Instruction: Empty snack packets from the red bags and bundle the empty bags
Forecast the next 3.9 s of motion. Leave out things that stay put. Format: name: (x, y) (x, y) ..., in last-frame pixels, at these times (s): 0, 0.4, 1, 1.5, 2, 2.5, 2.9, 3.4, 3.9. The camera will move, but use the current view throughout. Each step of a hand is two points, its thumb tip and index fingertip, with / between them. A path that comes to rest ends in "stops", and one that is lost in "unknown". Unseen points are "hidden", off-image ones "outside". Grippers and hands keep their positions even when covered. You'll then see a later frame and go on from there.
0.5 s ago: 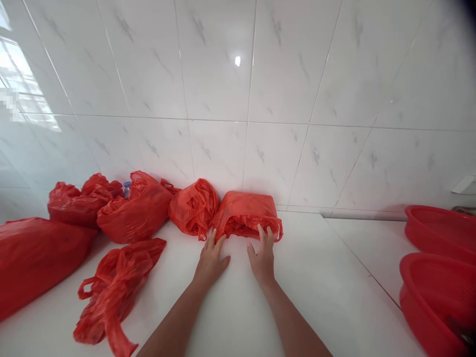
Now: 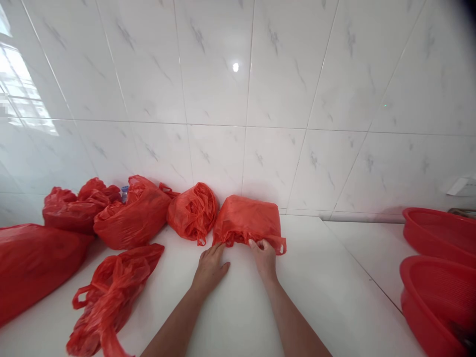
small red plastic bag: (253, 239) (261, 249) (260, 251) (270, 275) (278, 304) (291, 306) (290, 301) (272, 280) (284, 276)
left hand: (224, 262)/(227, 244) (254, 247)/(253, 226) (263, 228)/(259, 211) (246, 222)/(247, 207) (257, 276)/(262, 251) (251, 296)/(252, 275) (250, 293)/(248, 301) (244, 291)/(238, 282) (250, 299)/(251, 310)
right hand: (252, 240)/(254, 248) (254, 243)/(254, 240) (266, 274)/(266, 272) (298, 326)/(300, 318) (338, 332)/(332, 324) (323, 280)/(319, 278) (288, 335)/(294, 324) (314, 293)/(313, 283) (338, 277)/(338, 281)

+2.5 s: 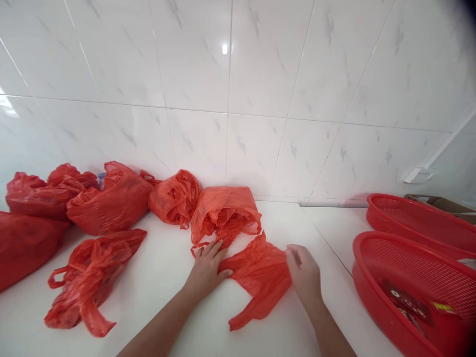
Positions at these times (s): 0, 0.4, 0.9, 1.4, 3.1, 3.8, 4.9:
small red plastic bag: (260, 276) (259, 271) (244, 255) (255, 251) (259, 259) (233, 282) (244, 291)
left hand: (227, 271)/(229, 254) (224, 266)/(221, 273) (217, 264)/(213, 258) (223, 272)/(224, 281) (208, 256)/(209, 255) (204, 253)/(207, 252) (238, 300)/(241, 300)
right hand: (288, 253)/(286, 252) (256, 298)/(262, 290) (280, 264)/(280, 256) (301, 249)/(300, 253) unknown

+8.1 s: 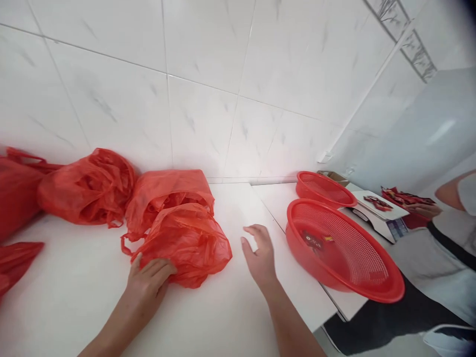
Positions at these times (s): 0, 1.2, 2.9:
red plastic basket: (341, 248) (333, 245) (320, 244)
dark red snack packet: (313, 240) (313, 240) (301, 232)
left hand: (163, 274)/(174, 277) (162, 277)/(172, 280) (156, 283)/(169, 287)
right hand: (247, 238)/(243, 229) (306, 278)/(300, 260) (298, 234)/(297, 233)

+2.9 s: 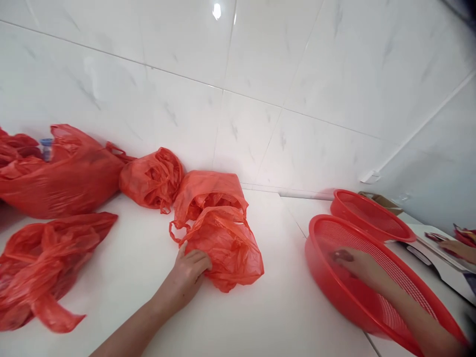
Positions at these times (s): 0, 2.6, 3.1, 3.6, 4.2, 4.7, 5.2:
red plastic basket: (376, 281) (376, 281) (376, 281) (376, 281) (376, 281) (382, 284) (387, 287)
dark red snack packet: (341, 256) (224, 255) stops
right hand: (337, 258)/(336, 256) (336, 257)/(337, 272) (332, 262)/(342, 283) unknown

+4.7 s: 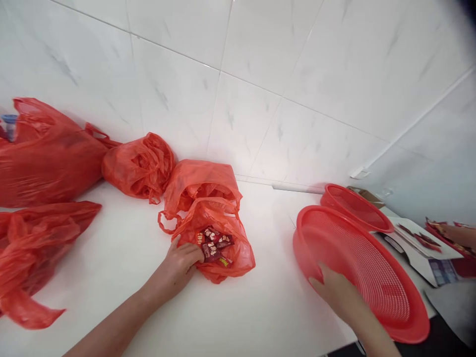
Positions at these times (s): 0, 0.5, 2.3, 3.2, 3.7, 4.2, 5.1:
small red plastic bag: (216, 241) (217, 243) hidden (212, 251) (214, 264) (209, 270) (216, 271)
red plastic basket: (365, 271) (370, 274) (346, 205) stops

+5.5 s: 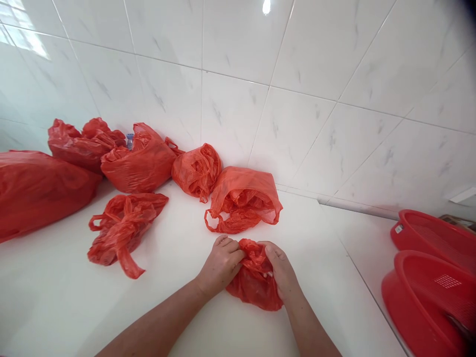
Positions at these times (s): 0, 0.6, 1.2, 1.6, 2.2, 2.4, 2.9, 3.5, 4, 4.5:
small red plastic bag: (254, 278) (259, 277) (257, 276) (258, 277) (257, 274) (259, 275) (260, 278) (257, 256) (244, 265) (187, 231)
left hand: (237, 256)/(245, 261) (242, 265)/(252, 267) (245, 265)/(259, 268) (251, 268)/(260, 269) (247, 267)/(253, 273) (246, 265)/(250, 272) (240, 257)/(247, 263) (213, 233)/(224, 238) (248, 282)/(248, 239) (178, 227)/(192, 217)
right hand: (265, 246)/(255, 246) (264, 249)/(258, 241) (259, 257)/(258, 250) (262, 254)/(260, 243) (269, 253)/(260, 249) (267, 254)/(259, 247) (270, 248)/(270, 246) (293, 246)/(295, 243) (262, 265)/(256, 266) (255, 255)/(252, 257)

